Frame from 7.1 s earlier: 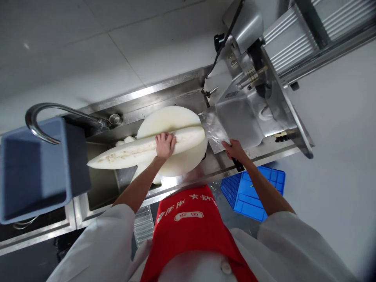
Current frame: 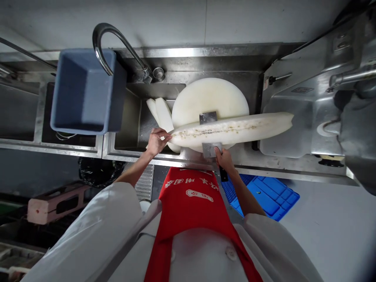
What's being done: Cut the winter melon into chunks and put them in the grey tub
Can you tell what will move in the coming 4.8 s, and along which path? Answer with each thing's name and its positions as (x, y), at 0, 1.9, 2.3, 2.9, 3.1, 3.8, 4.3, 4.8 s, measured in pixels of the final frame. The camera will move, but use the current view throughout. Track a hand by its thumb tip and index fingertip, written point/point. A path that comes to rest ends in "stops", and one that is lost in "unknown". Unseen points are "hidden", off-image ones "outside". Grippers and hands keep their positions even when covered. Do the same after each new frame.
steel cleaver with black handle: (211, 146) hidden (156, 136) (166, 151) (173, 153) (177, 165) (232, 170) (266, 168)
long peeled winter melon wedge: (230, 135) (233, 134) (229, 133) (229, 133) (229, 133) (229, 133) (229, 133) (214, 135)
seedy strip of melon pith: (229, 129) (237, 129) (231, 118) (127, 119) (82, 153) (105, 164) (105, 164) hidden
left hand: (171, 137)/(171, 137) (221, 143)/(231, 120) (219, 125)/(219, 112) (97, 133)/(82, 128) outside (28, 184)/(30, 184) (161, 142)/(165, 139) (208, 137)/(207, 125)

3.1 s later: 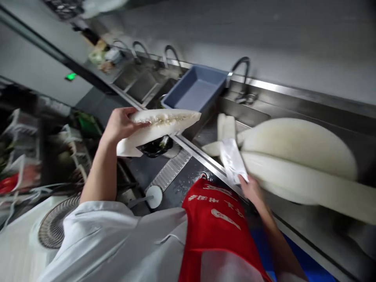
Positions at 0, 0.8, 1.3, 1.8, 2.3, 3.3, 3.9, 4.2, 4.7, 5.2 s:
steel cleaver with black handle: (234, 164) (236, 178) (313, 225) (363, 262) (358, 238) (317, 198) (312, 207) (307, 213) (299, 224) (295, 234)
long peeled winter melon wedge: (311, 184) (311, 184) (311, 184) (282, 174) (288, 176) (307, 152) (307, 152) (307, 151) stops
seedy strip of melon pith: (159, 125) (158, 141) (158, 141) hidden hidden hidden hidden hidden hidden hidden
left hand: (149, 122)/(141, 120) (132, 127)/(132, 128) (231, 150)/(230, 150) (281, 172)/(280, 160) (254, 184)/(248, 175) (295, 166)/(299, 154) (292, 164)/(298, 155) (291, 163)/(297, 155) stops
right hand: (237, 175)/(239, 182) (233, 189)/(239, 203) (296, 226)/(303, 245) (349, 270)/(340, 278) (344, 245)/(339, 255) (317, 207)/(322, 220) (314, 221)/(320, 233) (311, 231)/(309, 237) (304, 242)/(302, 249) (305, 255)/(307, 267)

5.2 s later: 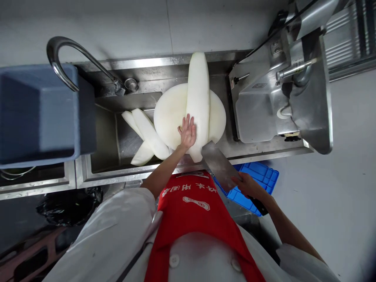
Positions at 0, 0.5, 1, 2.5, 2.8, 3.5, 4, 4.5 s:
steel cleaver with black handle: (223, 170) (248, 183) (251, 169) (223, 134) (224, 135) (240, 141) (253, 153) (261, 183)
long peeled winter melon wedge: (198, 106) (199, 108) (196, 111) (190, 108) (191, 107) (189, 106) (188, 107) (192, 109)
left hand: (193, 125)/(193, 117) (190, 118)/(207, 117) (189, 124)/(207, 111) (177, 114)/(193, 101) (177, 114)/(192, 100) (177, 113)/(192, 100) (178, 117)/(190, 101) (208, 125)/(216, 120)
right hand: (232, 178)/(236, 182) (251, 192)/(256, 202) (251, 193)/(253, 184) (243, 150)/(238, 150) (244, 149)/(240, 148) (265, 154)/(260, 153) (285, 171)/(276, 166) (265, 201)/(265, 206)

